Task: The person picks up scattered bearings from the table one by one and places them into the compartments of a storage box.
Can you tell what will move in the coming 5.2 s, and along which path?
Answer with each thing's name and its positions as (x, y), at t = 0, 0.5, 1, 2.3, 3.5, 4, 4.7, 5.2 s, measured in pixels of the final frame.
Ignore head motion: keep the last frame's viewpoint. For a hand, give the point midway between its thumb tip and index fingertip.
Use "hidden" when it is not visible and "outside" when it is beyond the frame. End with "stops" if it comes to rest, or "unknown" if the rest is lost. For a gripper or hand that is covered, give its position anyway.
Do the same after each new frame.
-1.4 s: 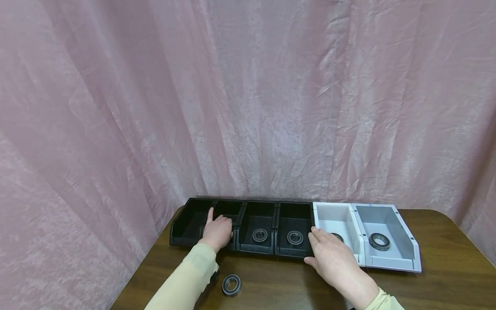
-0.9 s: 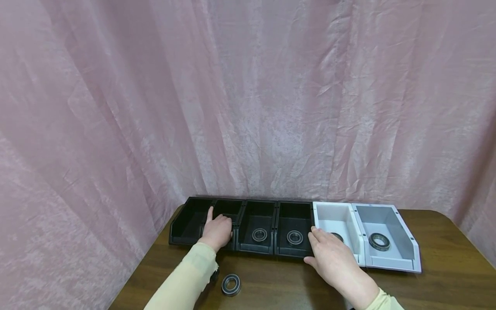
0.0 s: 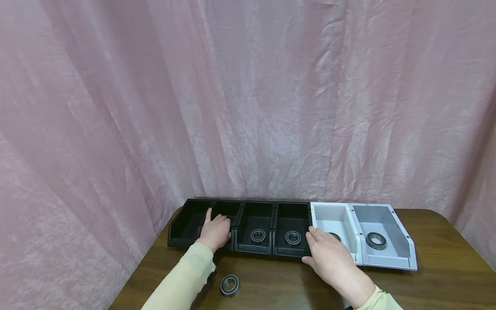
left hand: (227, 229) (227, 224) (227, 220) (226, 220) (230, 236) (231, 242) (233, 255) (232, 262)

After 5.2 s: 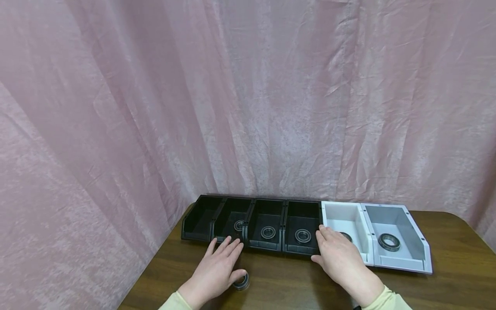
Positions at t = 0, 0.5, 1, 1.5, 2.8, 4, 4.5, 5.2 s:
left hand: (242, 257) (242, 264) (242, 268) (243, 276) (241, 280) (241, 280) (241, 279) (238, 273)

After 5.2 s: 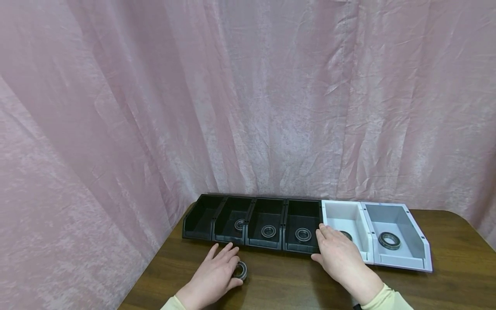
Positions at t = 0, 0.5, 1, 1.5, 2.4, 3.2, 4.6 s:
steel ball bearing: (239, 270) (234, 262) (230, 252) (226, 243) (220, 228) (215, 218) (208, 207)
left hand: (238, 272) (234, 263) (229, 253) (225, 243) (220, 228) (213, 219) (207, 207)

